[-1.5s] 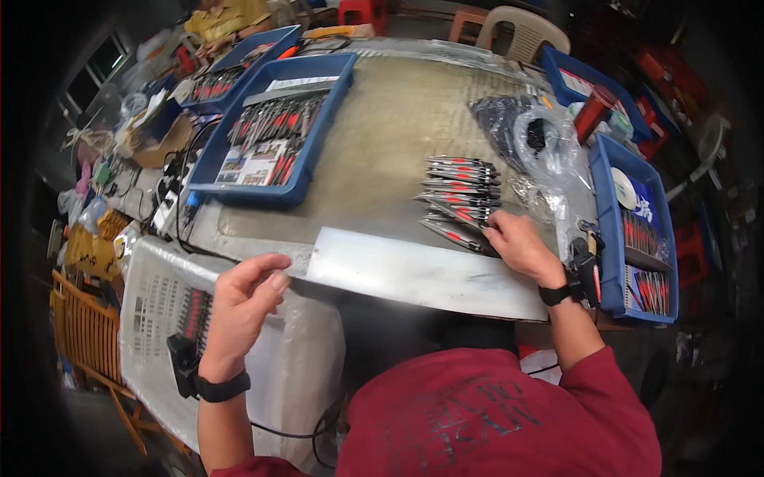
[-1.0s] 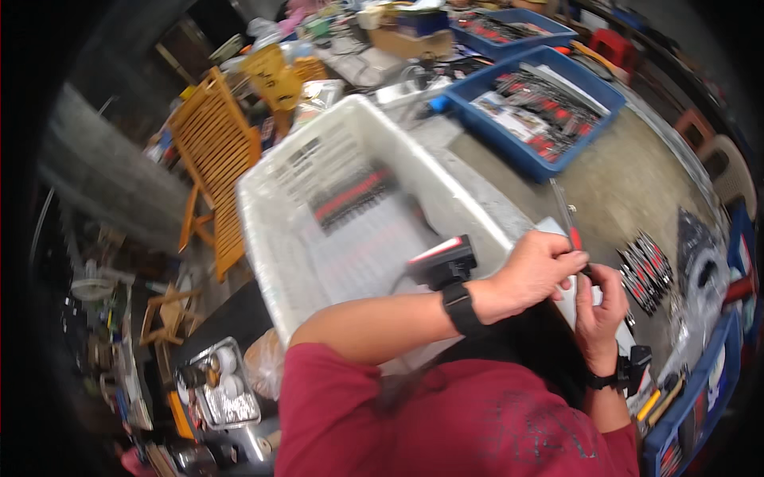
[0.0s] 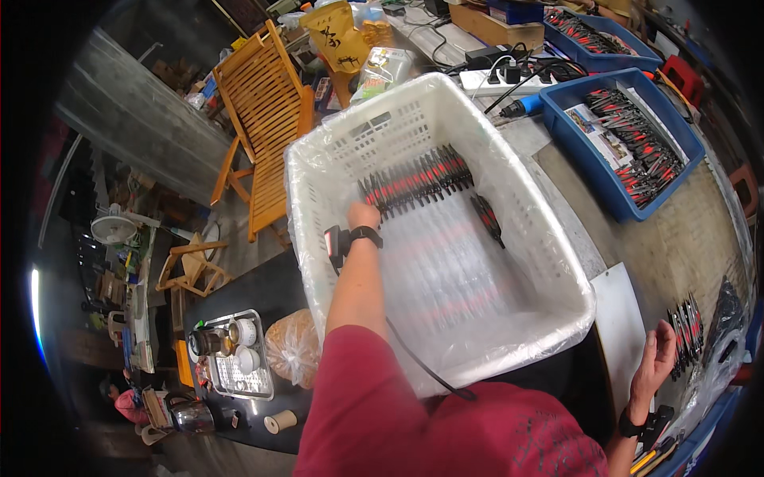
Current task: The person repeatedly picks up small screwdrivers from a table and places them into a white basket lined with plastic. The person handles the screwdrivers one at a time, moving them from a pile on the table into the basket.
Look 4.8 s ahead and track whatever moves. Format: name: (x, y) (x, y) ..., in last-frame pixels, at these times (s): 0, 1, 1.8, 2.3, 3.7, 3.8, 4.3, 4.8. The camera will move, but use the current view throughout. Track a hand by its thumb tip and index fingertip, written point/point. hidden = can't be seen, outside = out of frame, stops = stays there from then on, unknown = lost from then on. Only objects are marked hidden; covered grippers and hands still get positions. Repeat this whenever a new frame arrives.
red and black pointed tool: (657, 362) (657, 362) (657, 362) (654, 361) (379, 147) (369, 178) (361, 201) (361, 201)
left hand: (369, 205)/(368, 213) (369, 209)/(369, 209) (424, 147)/(423, 156) (573, 193)/(569, 197) (386, 153)/(381, 163) (371, 181)/(367, 189) (364, 211)/(360, 211) (361, 207)/(359, 209)
right hand: (654, 336)/(661, 322) (651, 337)/(657, 324) (676, 379)/(678, 375) (652, 377)/(656, 374) (649, 350)/(656, 334) (647, 351)/(653, 336) (642, 346)/(646, 333) (637, 344)/(641, 332)

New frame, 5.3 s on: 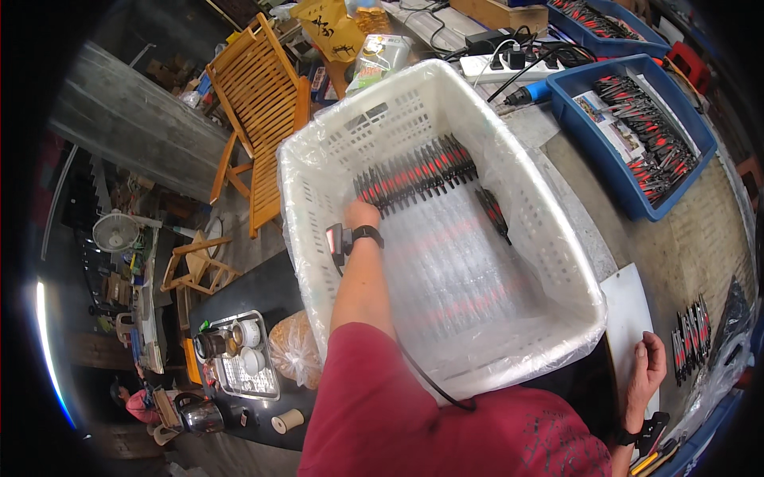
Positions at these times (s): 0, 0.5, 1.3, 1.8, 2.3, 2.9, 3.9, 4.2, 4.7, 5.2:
red and black pointed tool: (678, 357) (674, 356) (669, 354) (672, 340) (547, 109) (362, 195) (355, 200) (354, 201) (355, 196) hidden
left hand: (363, 205)/(364, 205) (383, 178)/(380, 184) (654, 278)/(649, 273) (659, 358)/(654, 347) (562, 141)/(561, 145) (368, 198)/(372, 204) (357, 207)/(354, 209) (362, 211)/(358, 212) (380, 197)/(377, 199) (560, 150)/(556, 135)
right hand: (642, 347)/(646, 335) (672, 365)/(677, 355) (667, 378)/(673, 375) (663, 377)/(669, 372) (659, 355)/(668, 337) (653, 350)/(657, 337) (644, 348)/(645, 339) (643, 349)/(643, 340) (651, 355)/(652, 346) (675, 386)/(679, 377)

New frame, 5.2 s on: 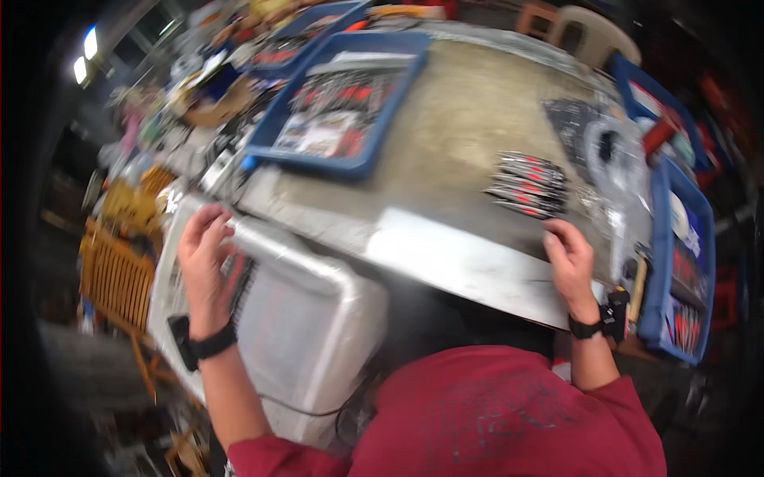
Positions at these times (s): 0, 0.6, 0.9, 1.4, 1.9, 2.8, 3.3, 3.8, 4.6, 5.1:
red and black pointed tool: hidden (530, 189) (530, 189) (530, 190) (470, 217) (215, 242) (294, 281) (300, 276) (300, 273) hidden
left hand: (220, 221)/(221, 210) (430, 259)/(429, 240) (426, 264)/(426, 250) (425, 261)/(426, 249) (450, 248)/(452, 240) (208, 237)/(214, 237) (290, 277)/(289, 280) (295, 274)/(292, 277) (294, 269)/(296, 273) (254, 261)/(257, 263)
right hand: (551, 239)/(548, 229) (559, 206)/(559, 198) (553, 201)/(550, 194) (552, 203)/(552, 197) (504, 245)/(508, 232) (514, 226)/(512, 206) (516, 235)/(516, 218) (510, 236)/(509, 220) (514, 243)/(513, 231) (561, 222)/(561, 211)

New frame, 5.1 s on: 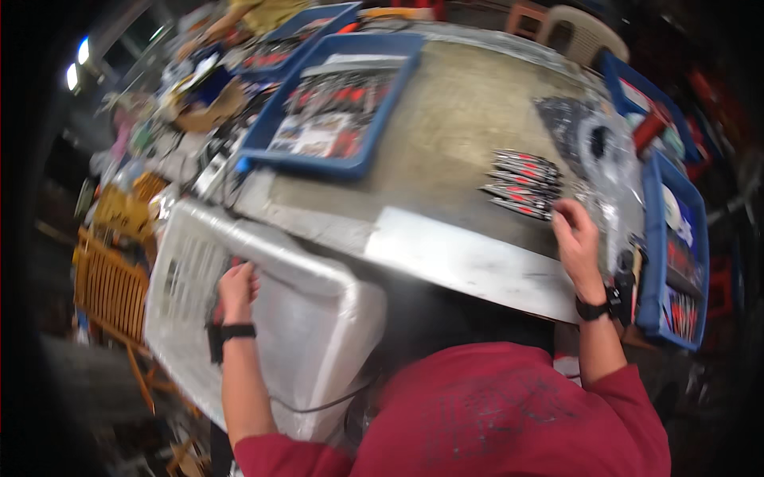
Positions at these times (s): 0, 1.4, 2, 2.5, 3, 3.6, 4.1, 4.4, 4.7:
red and black pointed tool: hidden (511, 198) (397, 247) (228, 263) (284, 285) stops
left hand: (250, 264)/(253, 266) (314, 239)/(317, 230) (403, 253)/(409, 255) (234, 251)/(241, 261) (289, 284)/(287, 287) (290, 283)/(287, 289) (280, 279)/(282, 290) (255, 270)/(258, 277) (224, 256)/(228, 265)
right hand: (558, 216)/(557, 205) (531, 209)/(535, 202) (426, 271)/(424, 256) (491, 234)/(487, 217) (507, 241)/(504, 228) (503, 245)/(501, 234) (535, 233)/(533, 221) (551, 195)/(550, 189) (531, 195)/(528, 191)

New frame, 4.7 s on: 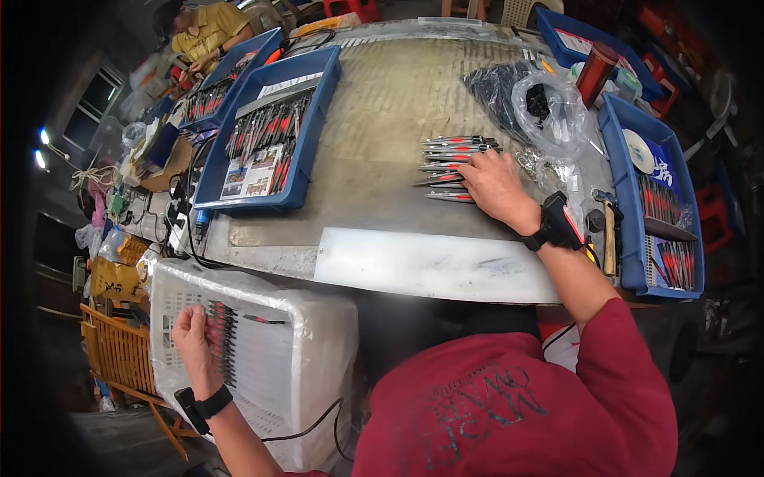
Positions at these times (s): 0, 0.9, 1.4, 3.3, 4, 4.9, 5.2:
red and black pointed tool: (451, 167) (385, 212) (217, 276) hidden (261, 327) stops
red and black pointed tool: (458, 197) (458, 197) (458, 197) (458, 197) (460, 200) (295, 276) (189, 302)
left hand: (197, 306)/(202, 313) (317, 278)/(327, 269) (209, 271)/(222, 272) (255, 317)/(258, 330) (167, 298)/(172, 297) (294, 279)/(301, 281) (187, 298)/(195, 304)
right hand: (469, 178)/(466, 174) (418, 229)/(421, 213) (380, 265)/(370, 236) (485, 219)/(482, 212) (485, 209)/(489, 203) (368, 292)/(358, 272) (429, 245)/(425, 227)

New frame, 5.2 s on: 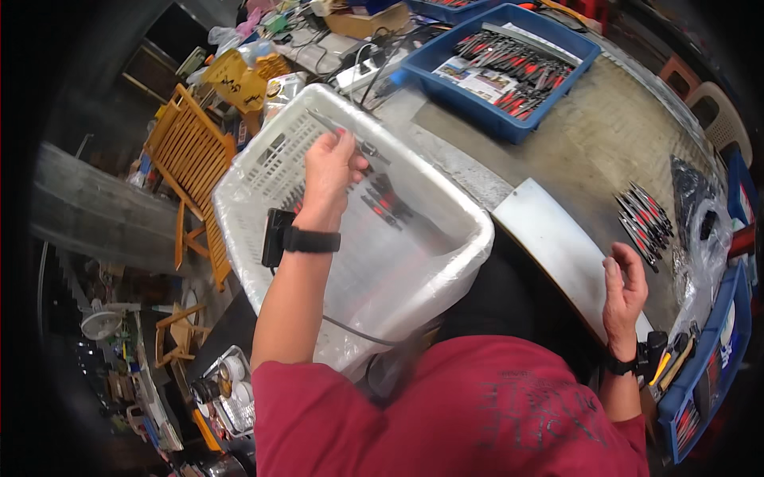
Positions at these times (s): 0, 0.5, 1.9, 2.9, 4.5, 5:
red and black pointed tool: (346, 137) (370, 218) (373, 217) (373, 216) (438, 226) hidden
red and black pointed tool: (639, 243) (639, 243) (639, 243) (639, 243) (627, 246) (588, 244)
left hand: (353, 131)/(355, 142) (374, 215)/(372, 220) (374, 215)/(368, 226) (375, 217)/(368, 223) (402, 135)/(400, 150) (586, 256)/(581, 258)
right hand: (611, 263)/(615, 247) (619, 278)/(620, 267) unknown

